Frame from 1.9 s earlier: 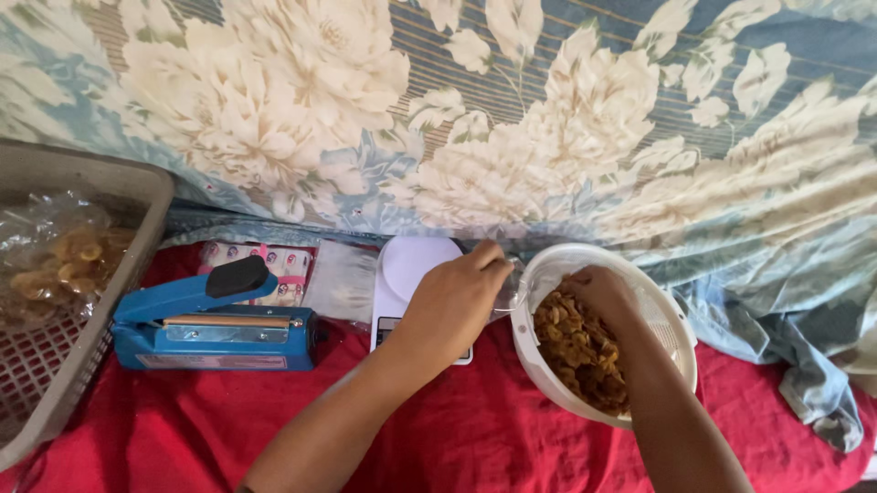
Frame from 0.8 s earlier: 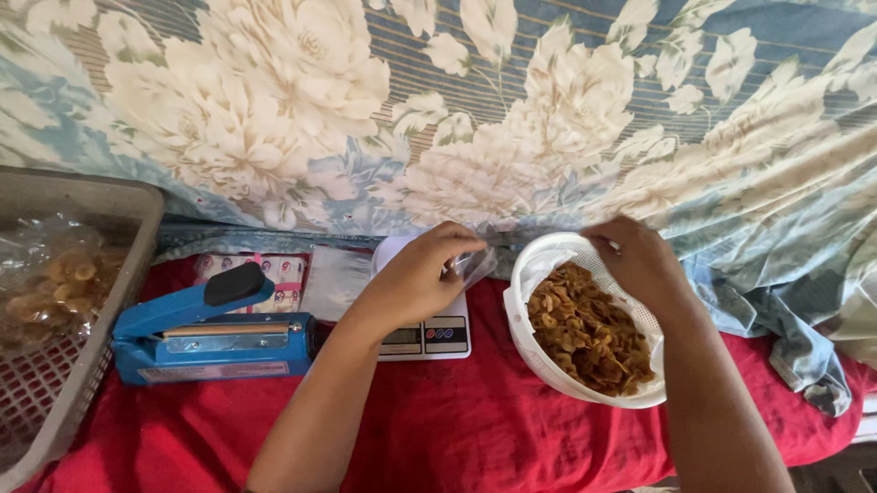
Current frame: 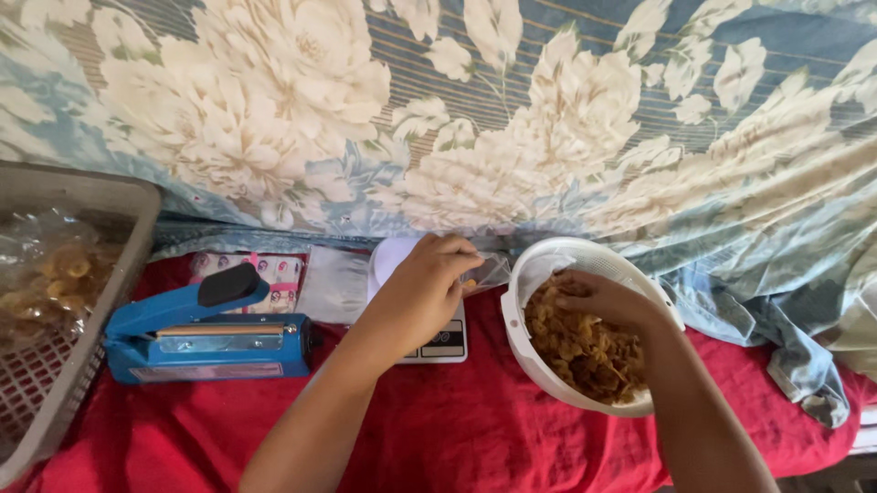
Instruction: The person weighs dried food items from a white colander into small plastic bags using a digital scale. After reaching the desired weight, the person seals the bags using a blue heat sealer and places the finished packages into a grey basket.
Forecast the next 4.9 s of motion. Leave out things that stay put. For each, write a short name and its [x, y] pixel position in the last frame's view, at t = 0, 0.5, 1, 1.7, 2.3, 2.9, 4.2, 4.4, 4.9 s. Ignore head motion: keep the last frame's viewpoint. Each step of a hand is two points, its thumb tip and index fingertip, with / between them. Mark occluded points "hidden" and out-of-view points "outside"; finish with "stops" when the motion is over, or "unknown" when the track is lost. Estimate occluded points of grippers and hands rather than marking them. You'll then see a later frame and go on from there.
small clear plastic bag: [485, 273] [485, 274] [485, 271] [486, 275] [481, 275] [479, 264] [474, 278] [472, 280] [467, 282]
left hand: [461, 283]/[480, 266] [461, 282]/[480, 265] [468, 283]/[481, 261] [464, 286]/[480, 264] [459, 282]/[476, 262] [449, 279]/[468, 253] [450, 284]/[470, 265] stops
right hand: [565, 304]/[569, 279] [598, 296]/[588, 294] [598, 385]/[597, 320] [612, 343]/[605, 314] [596, 298]/[594, 290] [532, 260]/[526, 247] [557, 335]/[568, 332] [577, 316]/[576, 312] [518, 281]/[513, 252]

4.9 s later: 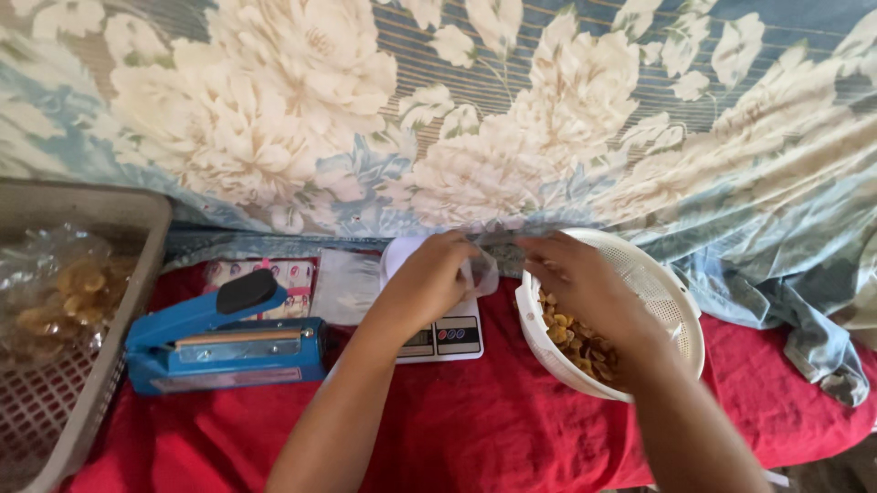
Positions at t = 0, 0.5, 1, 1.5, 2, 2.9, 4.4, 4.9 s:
white colander of dried food: [611, 315] [611, 315] [611, 315] [604, 312] [571, 282] stops
right hand: [530, 270]/[523, 243] [614, 388]/[607, 322] [584, 281]/[584, 268] [575, 386]/[583, 377] [489, 312]/[501, 308] [576, 257]/[571, 252] [574, 284]/[568, 264] [560, 281]/[558, 266]

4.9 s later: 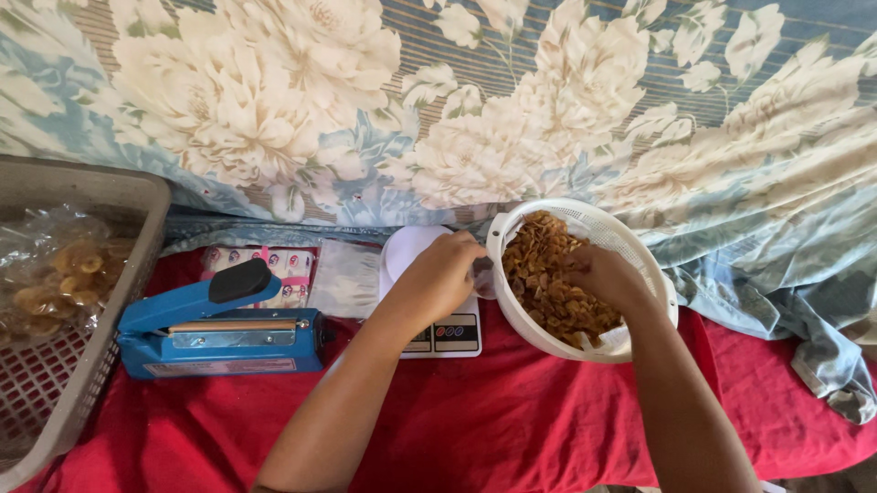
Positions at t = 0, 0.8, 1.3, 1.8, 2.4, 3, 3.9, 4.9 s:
small clear plastic bag: [482, 277] [479, 275] [476, 276] [471, 270] [471, 267] [469, 265] [472, 271] [473, 271]
left hand: [466, 276]/[488, 258] [461, 271]/[481, 255] [459, 277]/[479, 259] [458, 275]/[475, 249] [457, 271]/[471, 247] [458, 267]/[472, 243] [455, 273]/[475, 253] [457, 270]/[475, 252]
right hand: [566, 278]/[565, 263] [583, 286]/[583, 284] [574, 276]/[574, 275] [493, 257]/[492, 245] [548, 316]/[587, 265] [559, 288]/[570, 261] [548, 271]/[546, 267] [536, 283]/[535, 277]

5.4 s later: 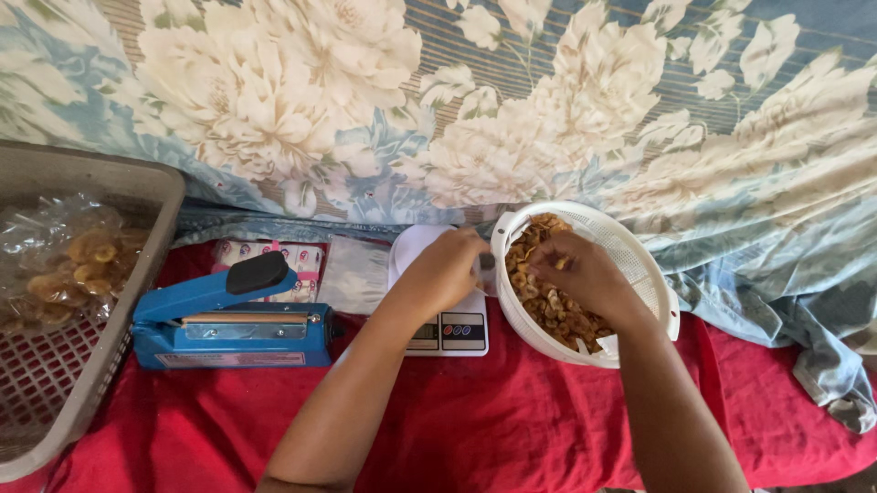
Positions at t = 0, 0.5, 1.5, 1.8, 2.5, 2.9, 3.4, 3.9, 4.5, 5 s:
left hand: [471, 270]/[491, 253] [475, 272]/[483, 250] [463, 269]/[477, 245] [474, 279]/[497, 261] [479, 278]/[495, 255] [481, 276]/[493, 255] [463, 262]/[479, 238] [469, 271]/[486, 249] [476, 268]/[485, 239] [474, 268]/[494, 252]
right hand: [532, 269]/[537, 263] [523, 281]/[524, 269] [554, 311]/[564, 304] [558, 287]/[562, 279] [573, 292]/[578, 284] [525, 264]/[525, 254] [560, 267]/[560, 251] [563, 264]/[563, 258] [549, 257]/[548, 251] [557, 261]/[551, 255]

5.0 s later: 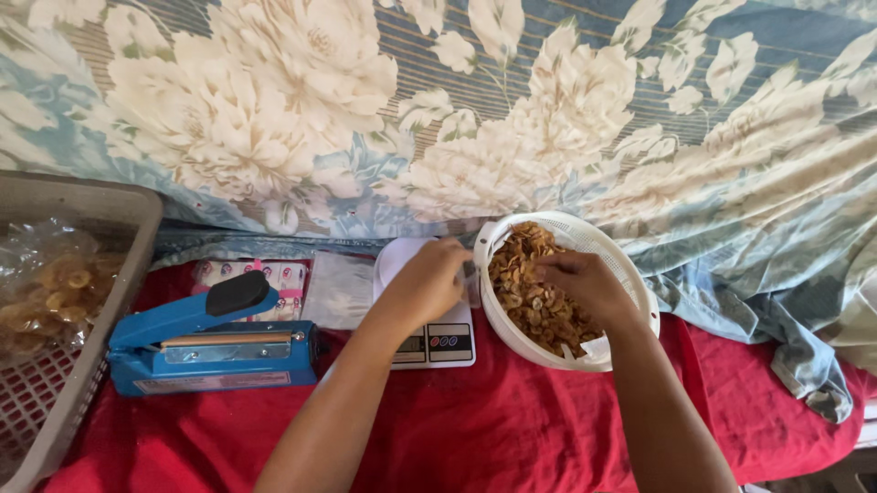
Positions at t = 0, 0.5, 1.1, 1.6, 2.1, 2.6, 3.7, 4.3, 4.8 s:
left hand: [456, 279]/[475, 263] [458, 283]/[469, 260] [458, 279]/[468, 253] [454, 279]/[468, 254] [456, 280]/[475, 261] [457, 283]/[466, 254] [449, 272]/[463, 248] [461, 279]/[470, 258] [454, 275]/[470, 250]
right hand: [537, 270]/[531, 264] [517, 272]/[510, 259] [513, 279]/[505, 270] [516, 302]/[511, 290] [525, 274]/[523, 272] [496, 267]/[491, 253] [549, 301]/[539, 291] [509, 267]/[504, 255] [524, 285]/[520, 278]

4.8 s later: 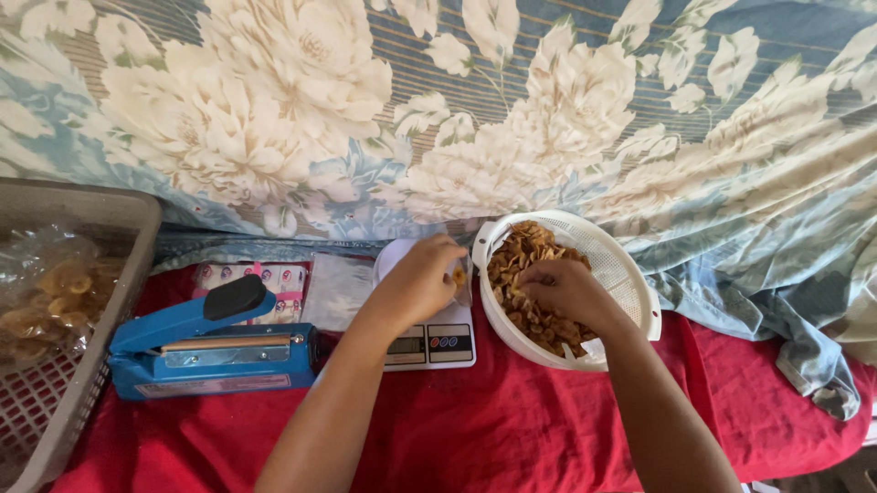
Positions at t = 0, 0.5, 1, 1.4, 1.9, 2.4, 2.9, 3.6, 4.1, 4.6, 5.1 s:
small clear plastic bag: [459, 277] [452, 279] [446, 262] [454, 267] stops
right hand: [521, 287]/[516, 280] [462, 282]/[458, 272] [548, 348]/[576, 309] [538, 343]/[574, 291] [535, 271]/[558, 257] [544, 273]/[540, 268] [569, 277]/[564, 267] [539, 257]/[539, 243] [522, 265]/[512, 257] [554, 245]/[543, 238] [564, 246]/[554, 244]

